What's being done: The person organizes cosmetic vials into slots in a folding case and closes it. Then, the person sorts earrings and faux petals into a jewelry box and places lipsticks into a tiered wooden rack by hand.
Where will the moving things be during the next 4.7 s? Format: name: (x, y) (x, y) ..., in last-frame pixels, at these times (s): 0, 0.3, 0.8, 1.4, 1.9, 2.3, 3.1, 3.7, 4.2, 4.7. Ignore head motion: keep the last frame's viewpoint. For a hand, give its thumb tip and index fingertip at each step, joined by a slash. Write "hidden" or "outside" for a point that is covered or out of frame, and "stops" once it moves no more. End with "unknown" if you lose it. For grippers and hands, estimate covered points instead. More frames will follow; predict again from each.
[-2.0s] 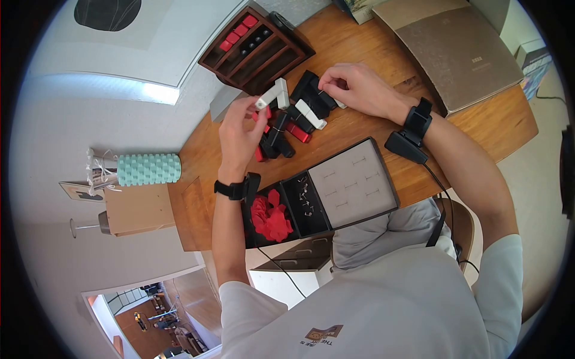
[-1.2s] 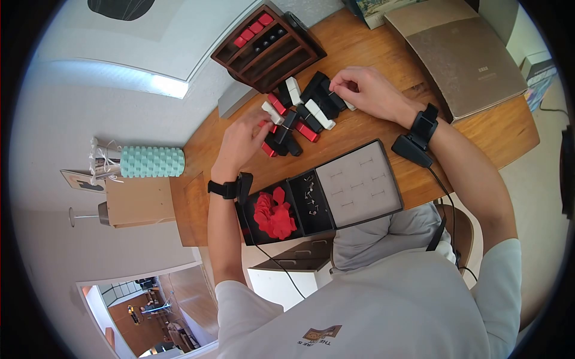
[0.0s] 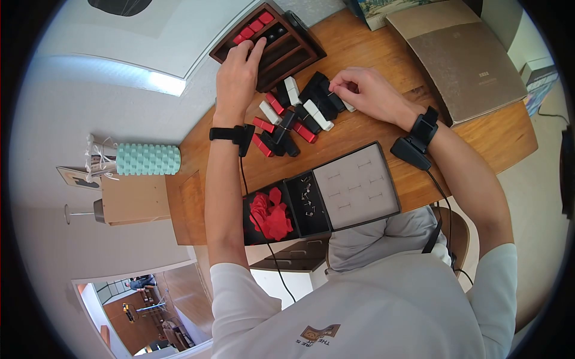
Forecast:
glossy black lipstick: (254, 48) (253, 48) (274, 112) (278, 121) stops
glossy black lipstick: (265, 42) (265, 42) (265, 42) (262, 45) (275, 71) (298, 82) stops
glossy black lipstick: (273, 36) (273, 36) (273, 36) (273, 36) (273, 36) (273, 36) (275, 34) (271, 37) (277, 33) (299, 106)
left hand: (252, 58)/(262, 39) (247, 61)/(251, 47) (262, 122)/(262, 115) (263, 60)/(256, 49) (268, 84)/(261, 73) (290, 100)/(288, 95) (277, 46)/(272, 38) (270, 50)/(258, 45) (280, 39)/(270, 35) (293, 121)/(287, 108)

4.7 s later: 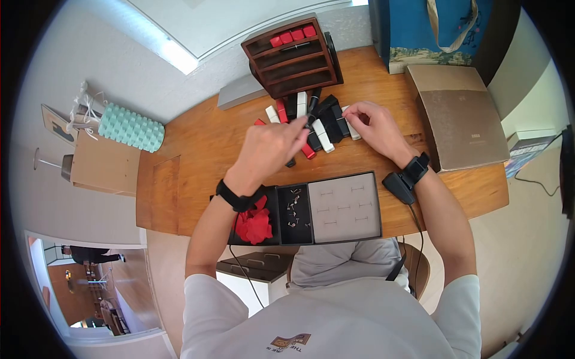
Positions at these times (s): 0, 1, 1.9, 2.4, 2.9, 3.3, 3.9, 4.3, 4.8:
glossy black lipstick: (296, 47) (305, 45) (304, 50) (308, 49) (246, 124) (258, 139) (262, 144) stops
left hand: (304, 134)/(303, 120) (300, 59)/(288, 52) (303, 59)/(293, 52) (303, 55)/(303, 55) (245, 132)/(242, 126) (260, 149)/(253, 136) (265, 168)/(260, 135) (254, 151)/(250, 125) (279, 50)/(276, 34)

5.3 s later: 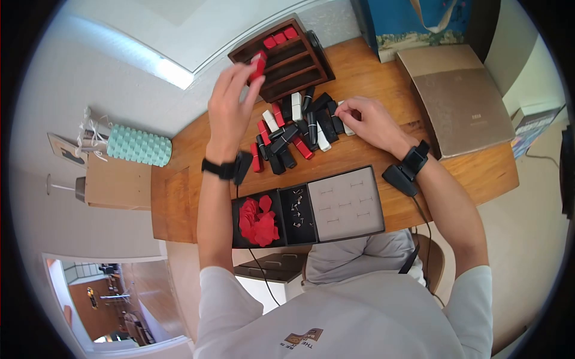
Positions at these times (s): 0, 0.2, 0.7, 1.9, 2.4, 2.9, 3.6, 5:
red lipstick with silver band: (257, 67) (270, 112) (278, 130) stops
red lipstick with silver band: (270, 42) (270, 42) (270, 42) hidden (259, 157) (256, 152) stops
red lipstick with silver band: (279, 38) (279, 38) (279, 38) (301, 113) stops
red lipstick with silver band: (290, 33) (290, 33) (290, 33) (290, 33) (290, 33) (290, 33) (288, 33) (343, 109)
white lipstick: (347, 123) (347, 123) (347, 123) (347, 123) (347, 123) (347, 123) (347, 123) (356, 112)
left hand: (260, 80)/(254, 68) (263, 122)/(258, 111) (264, 116)/(259, 99) (297, 128)/(300, 117) (265, 152)/(267, 141) (266, 77)/(260, 62) (284, 43)/(279, 32) (346, 133)/(349, 125)
right hand: (344, 114)/(341, 112) (343, 115)/(341, 113) (343, 114)/(341, 113) (344, 114)/(342, 112) (344, 115)/(343, 113) (342, 113)/(342, 112) (343, 114)/(341, 113) (356, 108)/(353, 96)

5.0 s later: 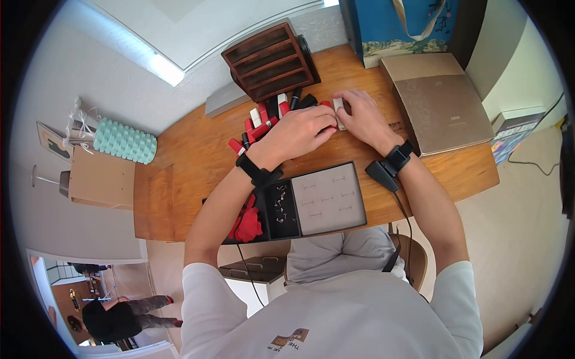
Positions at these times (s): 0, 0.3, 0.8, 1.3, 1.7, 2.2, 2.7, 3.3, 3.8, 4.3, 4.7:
left hand: (330, 132)/(332, 124) (299, 124)/(304, 109) (210, 146)/(216, 144) (205, 135)/(216, 134) (202, 136)/(214, 134) (201, 138)/(214, 136) (199, 140)/(213, 138) (205, 138)/(218, 136) (206, 136)/(218, 135) stops

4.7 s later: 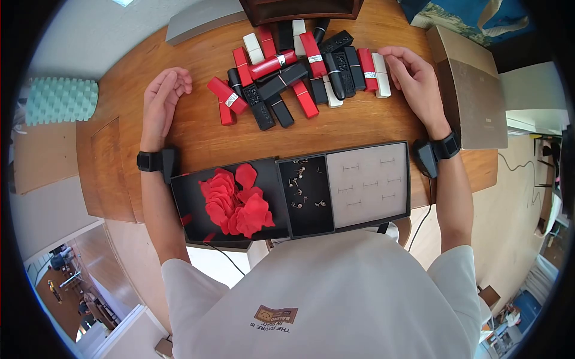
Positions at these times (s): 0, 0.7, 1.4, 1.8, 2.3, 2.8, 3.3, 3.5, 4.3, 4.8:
left hand: (169, 74)/(185, 73) (150, 118)/(153, 114) (194, 184)/(188, 153) (184, 190)/(179, 158) (142, 140)/(156, 131) (144, 68)/(148, 89) (156, 74)/(159, 94) (157, 74)/(159, 93) (161, 73)/(165, 92) (163, 73)/(165, 92)
right hand: (390, 60)/(379, 54) (408, 126)/(406, 100) (404, 218)/(413, 143) (404, 230)/(416, 150) (439, 162)/(441, 124) (433, 122)/(416, 115) (427, 124)/(414, 119) (427, 124)/(413, 119) (394, 171)/(391, 163) (329, 191)/(334, 189)

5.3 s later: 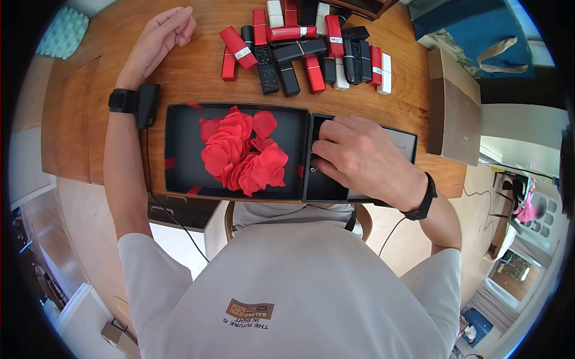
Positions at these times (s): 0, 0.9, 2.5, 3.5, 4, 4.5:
small metal stud earring: (313, 169) hidden hidden hidden (326, 160) (369, 139)
right hand: (323, 164)/(326, 156) (323, 164)/(332, 163) (328, 171)/(331, 169) (326, 166)/(330, 164) (340, 161)/(341, 156) (376, 141)/(374, 132)

